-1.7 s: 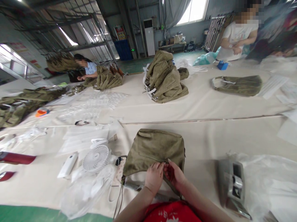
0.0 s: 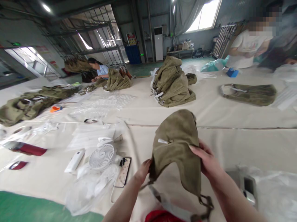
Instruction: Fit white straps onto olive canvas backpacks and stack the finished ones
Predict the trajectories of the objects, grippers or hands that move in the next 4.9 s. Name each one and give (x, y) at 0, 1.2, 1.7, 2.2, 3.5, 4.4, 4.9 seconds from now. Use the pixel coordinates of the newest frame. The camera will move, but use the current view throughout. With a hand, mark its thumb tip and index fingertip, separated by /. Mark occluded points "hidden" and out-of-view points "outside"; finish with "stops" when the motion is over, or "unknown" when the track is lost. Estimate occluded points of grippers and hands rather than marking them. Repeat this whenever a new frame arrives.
olive canvas bag: (177, 148) hidden hidden (185, 150) stops
white translucent strap sleeve: hidden hidden outside hidden (155, 166) (166, 176) (169, 177)
right hand: (189, 149)/(184, 142) outside outside unknown

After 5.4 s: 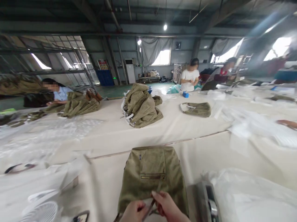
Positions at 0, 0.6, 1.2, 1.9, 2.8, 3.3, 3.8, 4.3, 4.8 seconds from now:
white translucent strap sleeve: (145, 215) outside (145, 218) (149, 213) (147, 215) (151, 207) (149, 209) (148, 212) (145, 213)
left hand: (150, 206)/(142, 216) (156, 192)/(152, 205) (158, 187)/(155, 198) (160, 177)/(160, 185) (162, 179)/(163, 187) (165, 179)/(161, 187) unknown
right hand: (152, 191)/(154, 200) (163, 183)/(162, 180) (164, 183)/(159, 179) (162, 178)/(163, 186) (161, 177)/(162, 183) (218, 216)/outside outside outside (173, 186)/(175, 194)

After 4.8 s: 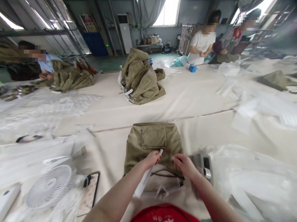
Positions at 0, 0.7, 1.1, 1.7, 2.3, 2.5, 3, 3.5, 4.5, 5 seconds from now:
white translucent strap sleeve: (147, 176) (152, 167) (157, 172) (163, 154) (157, 176) (152, 177) (164, 171) (165, 167) (157, 205) (157, 205)
white translucent strap sleeve: hidden hidden hidden hidden hidden hidden hidden hidden (250, 203) (182, 195)
left hand: (162, 151)/(161, 158) (161, 152)/(160, 158) (160, 154)/(162, 160) (157, 159)/(159, 159) (162, 158)/(161, 159) (159, 158)/(160, 161) (154, 155)/(156, 160) (164, 178)/(166, 171) (171, 189)/(168, 193) (192, 173)/(193, 181)
right hand: (173, 158)/(174, 164) (162, 157)/(162, 160) (160, 158)/(163, 161) (161, 156)/(163, 161) (158, 158)/(158, 163) (165, 155)/(165, 161) (165, 150)/(165, 156) (222, 177)/(219, 178) (252, 191)/(248, 191) (179, 212)/(181, 211)

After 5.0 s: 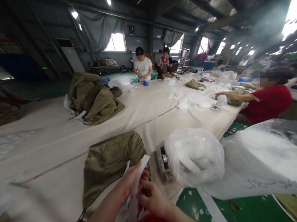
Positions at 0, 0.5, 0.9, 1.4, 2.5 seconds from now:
white translucent strap sleeve: (136, 184) (104, 185) (104, 200) (113, 210) outside
left hand: (141, 161)/(147, 169) (111, 184)/(108, 189) (109, 198)/(103, 212) (117, 213)/(113, 221) (132, 197)/(127, 205)
right hand: (134, 198)/(138, 197) (143, 182)/(146, 186) (140, 181)/(144, 183) (132, 183)/(133, 184) (131, 185)/(133, 190)

